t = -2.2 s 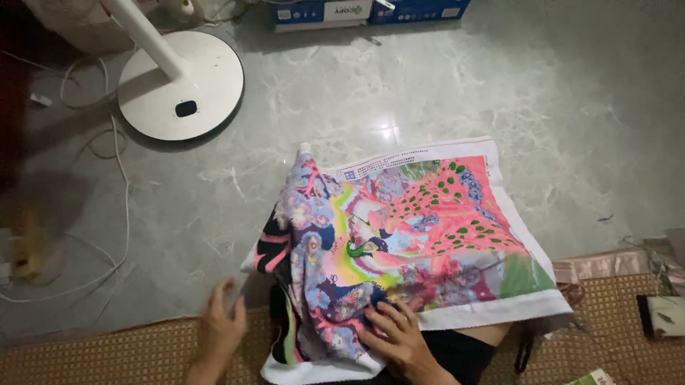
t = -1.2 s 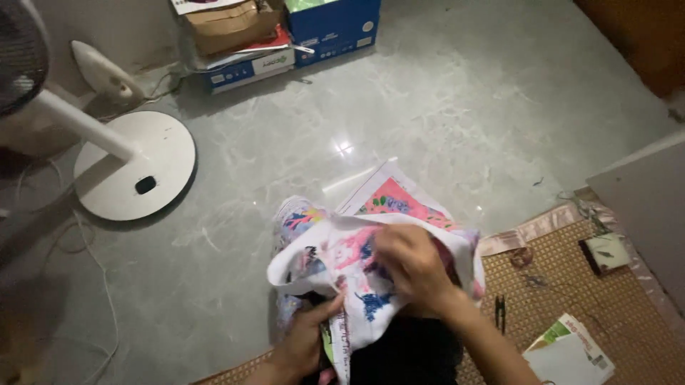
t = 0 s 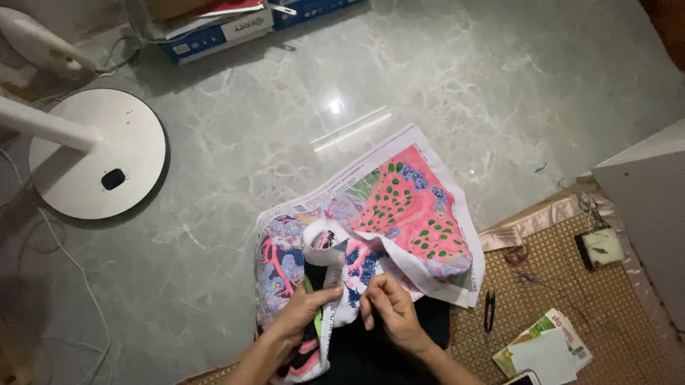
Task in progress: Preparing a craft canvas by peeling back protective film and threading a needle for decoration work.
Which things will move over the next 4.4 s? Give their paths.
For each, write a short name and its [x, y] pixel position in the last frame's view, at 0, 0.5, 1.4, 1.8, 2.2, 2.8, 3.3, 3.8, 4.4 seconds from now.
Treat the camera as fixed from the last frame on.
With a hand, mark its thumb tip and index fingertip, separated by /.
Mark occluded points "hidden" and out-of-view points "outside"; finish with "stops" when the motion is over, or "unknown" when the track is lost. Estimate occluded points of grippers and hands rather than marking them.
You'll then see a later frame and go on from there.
left hand: [338, 293]/[340, 284] [365, 320]/[358, 301] [366, 323]/[360, 303] [364, 321]/[357, 301] [362, 324]/[353, 301] [364, 327]/[361, 304] [356, 327]/[349, 300] [355, 316]/[361, 301] [324, 313]/[323, 309]
right hand: [374, 294]/[371, 297] [385, 322]/[381, 314] [383, 325]/[381, 323] [382, 324]/[385, 316] [378, 327]/[379, 313] [378, 331]/[370, 305] [371, 288]/[372, 291] [363, 311]/[360, 306] [488, 332]/[499, 325]

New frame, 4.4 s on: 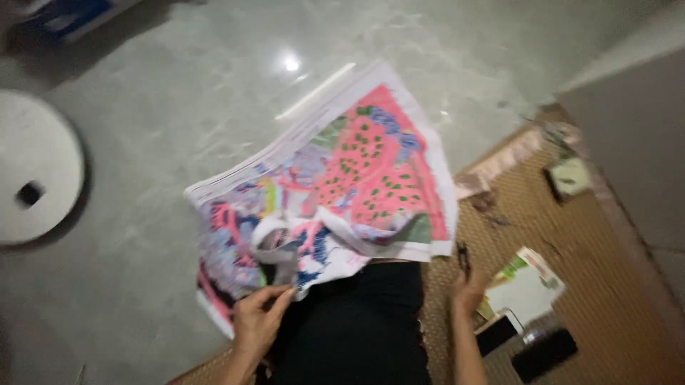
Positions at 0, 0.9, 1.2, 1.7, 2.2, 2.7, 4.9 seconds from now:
colorful cross-stitch canvas: [321, 209] [323, 208] [324, 203] [314, 194] stops
black thread snips: [463, 260] [307, 300] [371, 279] [457, 269] [456, 285] stops
left hand: [289, 296]/[288, 291] [287, 308]/[287, 312] [292, 305]/[296, 308] [375, 264]/[378, 268] [393, 278]/[398, 278] [356, 257]/[363, 251] [365, 270]/[380, 284]
right hand: [462, 273]/[471, 265] [320, 310]/[314, 290] [374, 289]/[376, 264] [448, 271]/[453, 264] [407, 271]/[404, 269] [431, 244]/[427, 242] [599, 221]/[606, 221]

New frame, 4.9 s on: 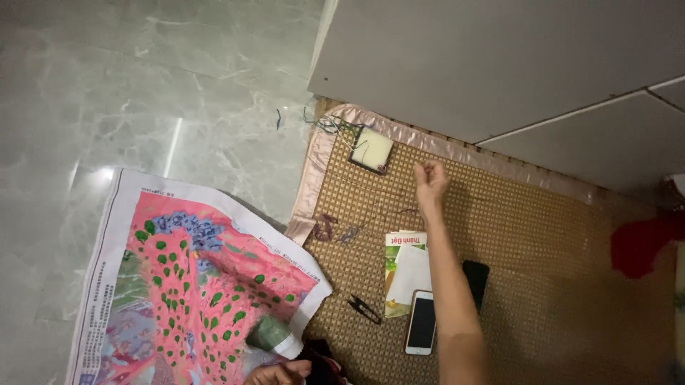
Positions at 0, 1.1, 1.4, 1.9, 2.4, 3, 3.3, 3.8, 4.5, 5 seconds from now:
blue-gray embroidery thread: [349, 234] [349, 234] [349, 236] [346, 237] [355, 240] [367, 291] [300, 333] [180, 353] outside [195, 363]
left hand: outside [284, 383]/outside [279, 380]/[278, 384] outside outside [329, 354]/[328, 350] [311, 380]/[312, 377] outside outside outside
right hand: [416, 168]/[419, 165] [361, 231]/[353, 224] [374, 220]/[374, 225] [367, 228]/[356, 224] [375, 227]/[369, 226] [385, 274]/[379, 273] [323, 317]/[311, 322] [248, 335]/[224, 308] [180, 383]/[154, 370] [252, 280]/[245, 274]

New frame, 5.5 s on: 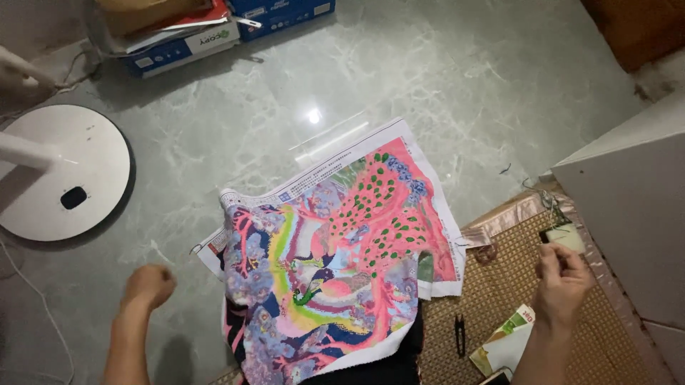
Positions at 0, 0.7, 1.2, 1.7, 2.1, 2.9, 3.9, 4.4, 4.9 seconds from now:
blue-gray embroidery thread: [455, 244] [423, 252] [429, 248] [427, 250] [426, 250] [427, 251] [421, 250] [420, 250] [433, 250]
left hand: [167, 282]/[167, 283] [366, 293]/[368, 288] [386, 304]/[389, 296] [381, 302]/[384, 299] [386, 312]/[386, 309] [385, 312]/[382, 311] [338, 255]/[341, 253] [365, 261]/[357, 261] [350, 244]/[353, 237]
right hand: [545, 251]/[548, 247] [524, 272]/[525, 271] [402, 297]/[402, 293] [403, 302]/[405, 303] [398, 305]/[401, 304] [399, 307]/[403, 307] [455, 315]/[459, 316] [451, 312]/[455, 311] [443, 297]/[448, 298]

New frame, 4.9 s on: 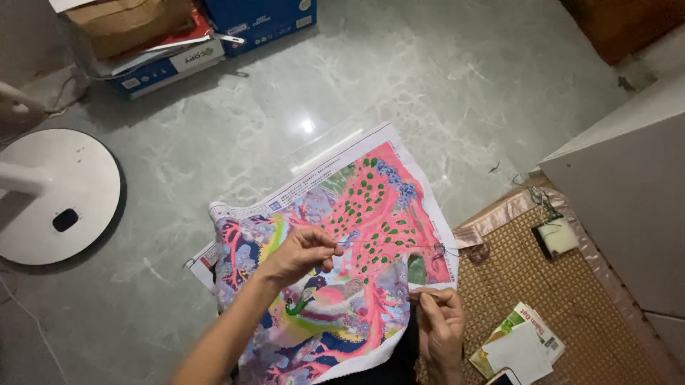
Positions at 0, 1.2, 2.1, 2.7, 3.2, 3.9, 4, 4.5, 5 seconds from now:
blue-gray embroidery thread: [412, 253] [401, 251] [396, 259] stops
left hand: [330, 253]/[333, 246] [362, 313]/[378, 269] [354, 296]/[359, 295] [376, 308]/[378, 274] [377, 300]/[371, 269] [374, 301]/[373, 273] stops
right hand: [426, 300]/[432, 301] [377, 288]/[380, 288] [387, 298]/[391, 297] [390, 298]/[393, 296] [388, 300]/[390, 300] [388, 304]/[390, 305] stops

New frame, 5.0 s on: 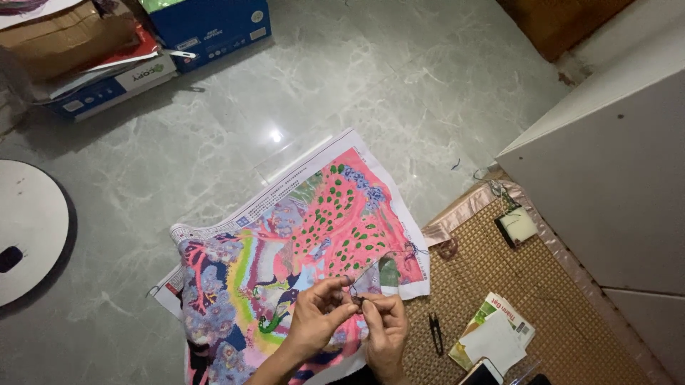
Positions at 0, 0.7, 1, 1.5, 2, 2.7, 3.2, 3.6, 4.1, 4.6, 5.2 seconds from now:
blue-gray embroidery thread: [375, 263] [373, 264] [374, 263] [374, 263] [359, 292] [336, 273] [314, 293] [300, 289] [353, 272] [344, 286] [310, 267]
left hand: [354, 310]/[352, 282] [350, 302]/[348, 281] [353, 306]/[350, 281] [351, 302]/[349, 278] [342, 291]/[333, 262] [297, 273]/[290, 256] [228, 295]/[231, 290] [238, 322]/[239, 309] [313, 294]/[313, 274] [344, 309]/[348, 271] [305, 289]/[313, 252]
right hand: [368, 309]/[370, 310] [366, 309]/[368, 310] [367, 305]/[368, 305] [368, 307]/[371, 308] [401, 320]/[404, 321] [586, 356]/[588, 353] [503, 280]/[500, 276] [523, 243]/[533, 252] [532, 249]/[533, 245] [346, 310]/[342, 300] [311, 289]/[308, 281]

